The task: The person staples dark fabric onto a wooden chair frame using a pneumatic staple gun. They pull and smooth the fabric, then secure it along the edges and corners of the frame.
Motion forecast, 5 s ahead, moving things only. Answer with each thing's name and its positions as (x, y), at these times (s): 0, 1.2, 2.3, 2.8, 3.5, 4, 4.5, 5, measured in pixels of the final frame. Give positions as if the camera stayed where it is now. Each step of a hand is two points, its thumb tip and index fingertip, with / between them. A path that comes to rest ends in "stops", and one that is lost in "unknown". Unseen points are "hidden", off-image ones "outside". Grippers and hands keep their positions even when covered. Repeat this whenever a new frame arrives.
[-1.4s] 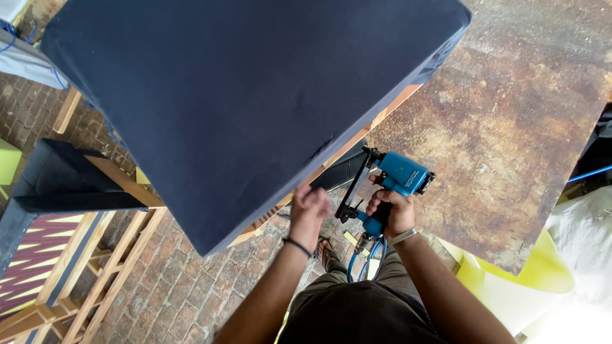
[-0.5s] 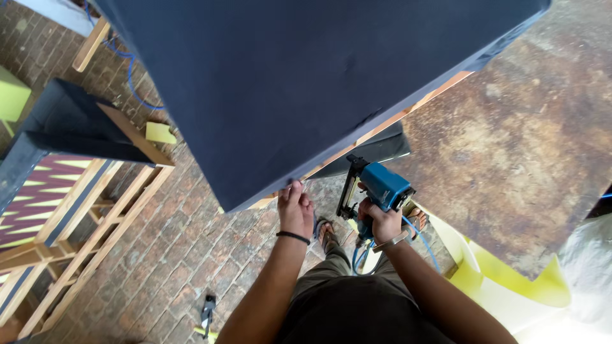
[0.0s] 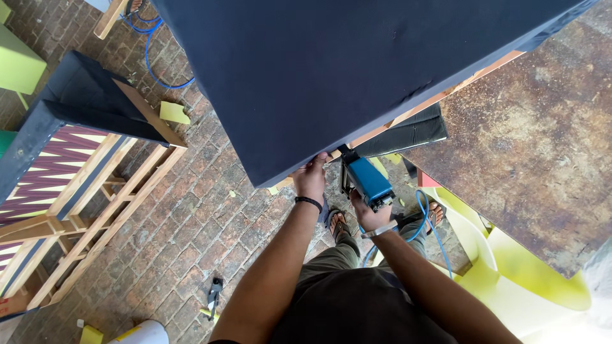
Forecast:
blue pneumatic staple gun: (366, 182) (488, 155) (345, 33) (314, 19) (225, 80) (217, 70) (216, 71) (224, 96)
left hand: (326, 152)/(323, 157) (411, 200)/(366, 138) (195, 29)/(203, 38) (205, 34)/(207, 41) (228, 39)/(228, 48) (234, 49)/(239, 48) (188, 39)/(194, 37) outside
right hand: (354, 195)/(356, 187) (448, 176)/(460, 172) (294, 50)/(309, 2) (254, 35)/outside (185, 76)/(199, 58) (180, 71)/(189, 47) (179, 70)/(191, 50) (174, 79)/(193, 74)

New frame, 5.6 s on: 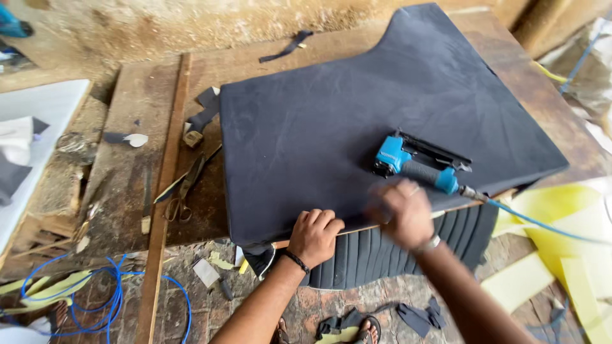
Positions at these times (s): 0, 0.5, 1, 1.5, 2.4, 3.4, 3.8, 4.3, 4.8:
blue pneumatic staple gun: (419, 164) (419, 164) (419, 164) (419, 164) (393, 256) (441, 256) (471, 218) (466, 215) (432, 243)
small pale yellow foam scrap: (444, 209) (444, 209) (444, 209) (444, 209) (444, 209) (444, 209) (422, 230) (400, 250) (423, 274)
left hand: (331, 225)/(338, 220) (344, 218)/(339, 218) (308, 184)/(312, 186) (344, 220)/(362, 196) (344, 225)/(369, 191) (375, 191)/(373, 159) (426, 184)/(432, 154) (439, 195)/(460, 191) (429, 213)/(473, 173)
right hand: (370, 210)/(373, 189) (348, 223)/(359, 215) (357, 216)/(358, 214) (352, 220)/(355, 221) (372, 256)/(382, 249) (446, 244)/(441, 249) (455, 204)/(468, 209) (450, 213)/(458, 215) (434, 243)/(435, 238)

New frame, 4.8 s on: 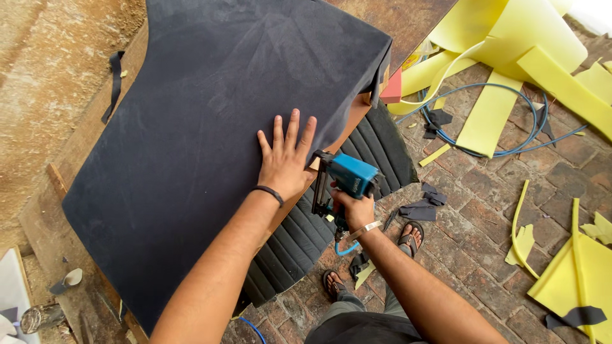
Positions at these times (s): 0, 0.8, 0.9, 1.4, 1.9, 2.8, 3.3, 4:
blue pneumatic staple gun: (344, 182) (383, 129) (385, 128) (381, 123) (409, 111) (389, 115) (356, 125) (235, 136)
large brass-handled scissors: (128, 298) (128, 298) (128, 298) (128, 298) (128, 298) (128, 298) (128, 298) (166, 247)
small pale yellow foam scrap: (370, 195) (418, 189) stops
left hand: (310, 173)/(309, 119) (344, 98)/(348, 52) (339, 104)/(347, 56) (329, 95)/(341, 63) (328, 92)/(340, 69) (296, 156)/(277, 136) (203, 212)/(180, 203) (186, 256)/(174, 253)
right hand: (334, 190)/(335, 183) (390, 155)/(392, 115) (393, 148)/(381, 114) (391, 136)/(383, 112) (402, 111)/(392, 105) (374, 134)/(378, 131) (335, 154)/(344, 149) (233, 163)/(205, 144)

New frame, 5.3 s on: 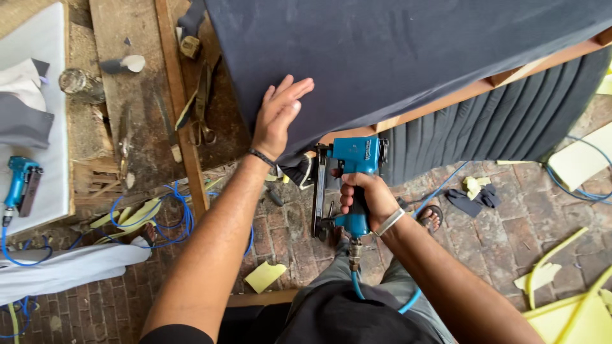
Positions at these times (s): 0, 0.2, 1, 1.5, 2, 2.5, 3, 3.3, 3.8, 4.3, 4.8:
blue pneumatic staple gun: (351, 177) (339, 180) (370, 155) (443, 143) (458, 129) (504, 116) (502, 101) (406, 41) (399, 18) (372, 22) (341, 1)
large brass-handled scissors: (202, 107) (202, 107) (202, 107) (202, 107) (202, 107) (202, 107) (202, 107) (202, 107) (231, 108) (208, 24) outside
left hand: (296, 106)/(308, 84) (297, 104)/(312, 83) (291, 96)/(308, 83) (294, 92)/(305, 82) (307, 82)/(292, 60) (431, 58)/(401, 17) (367, 115)/(348, 79) (264, 66)/(247, 54) (231, 125)/(229, 124) (245, 62)/(232, 47) outside
right hand: (345, 179)/(333, 176) (331, 174)/(324, 175) (371, 170)/(378, 146) (432, 138)/(424, 136) (463, 135)/(452, 137) (521, 135)/(525, 88) (505, 132)/(514, 71) (407, 77)/(399, 22) (389, 57)/(390, 3) (387, 62)/(386, 31) outside

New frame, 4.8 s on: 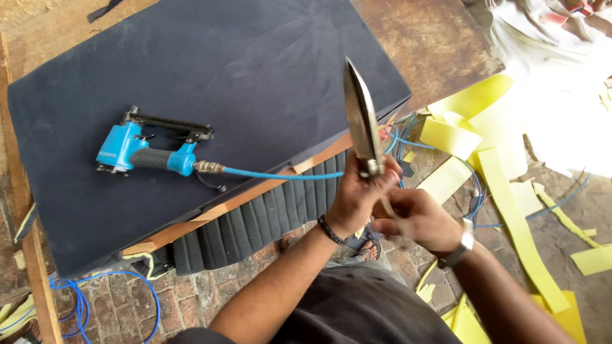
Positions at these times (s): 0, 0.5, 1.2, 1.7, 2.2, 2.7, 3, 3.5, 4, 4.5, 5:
blue pneumatic staple gun: (148, 148) (148, 148) (148, 148) (148, 148) (148, 148) (148, 148) (173, 132) (177, 150) (180, 165) (179, 166) (219, 161)
wooden chair frame covered in dark fabric: (206, 110) (206, 110) (206, 110) (206, 110) (206, 110) (206, 110) (206, 110) (206, 110) (206, 110) (262, 116) (272, 97)
large brass-handled scissors: (368, 148) (463, 147) (436, 72) (427, 126) (312, 255) (169, 304) (140, 285) (100, 256) (34, 254) stops
left hand: (388, 175)/(381, 159) (387, 134)/(378, 129) (398, 111)/(399, 118) (373, 158)/(370, 160) (325, 231)/(309, 227) (195, 274)/(189, 277) (166, 272)/(157, 278) (128, 256)/(120, 252) (111, 222)/(89, 211) (134, 193)/(117, 168) (142, 263)/(148, 256)
right hand: (376, 221)/(374, 213) (485, 165)/(513, 177) (452, 97)/(478, 78) (460, 142)/(461, 137) (362, 265)/(357, 253) (247, 167)/(233, 155) (210, 148)/(198, 118) (222, 162)/(216, 137) (226, 178)/(222, 151) (223, 185)/(217, 158) (256, 183)/(245, 146)

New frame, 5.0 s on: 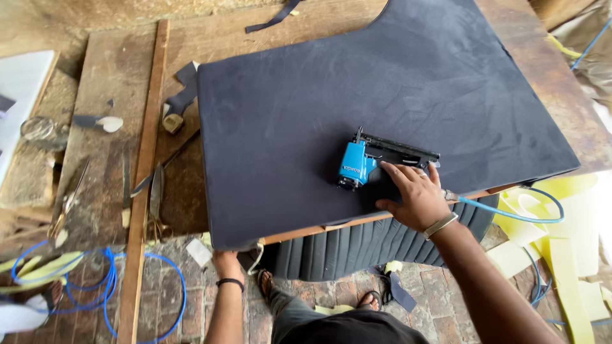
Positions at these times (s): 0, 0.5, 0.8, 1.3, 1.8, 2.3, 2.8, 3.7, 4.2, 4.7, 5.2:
blue pneumatic staple gun: (378, 166) (387, 168) (470, 152) (553, 125) (583, 121) outside stops
wooden chair frame covered in dark fabric: (382, 124) (390, 123) (378, 131) (347, 118) (372, 108) (401, 104) (324, 110) (480, 114) (448, 116) (438, 115) (415, 138)
left hand: (221, 238)/(223, 233) (340, 243)/(324, 232) (350, 226)/(323, 218) (312, 216)/(281, 224) (291, 238)/(290, 222) (303, 227)/(289, 204) (307, 85)/(270, 128) (529, 173)/(474, 164) (494, 180)/(470, 163) (371, 274)/(369, 268) (240, 178)/(220, 192)
right hand: (378, 199)/(381, 160) (395, 192)/(393, 163) (471, 179)/(475, 151) (549, 141)/(558, 122) (555, 121)/(558, 109) (562, 106)/(551, 106) (421, 148)/(414, 149) outside (575, 159)/(532, 155) (545, 121)/(549, 97) (533, 143)/(546, 112)

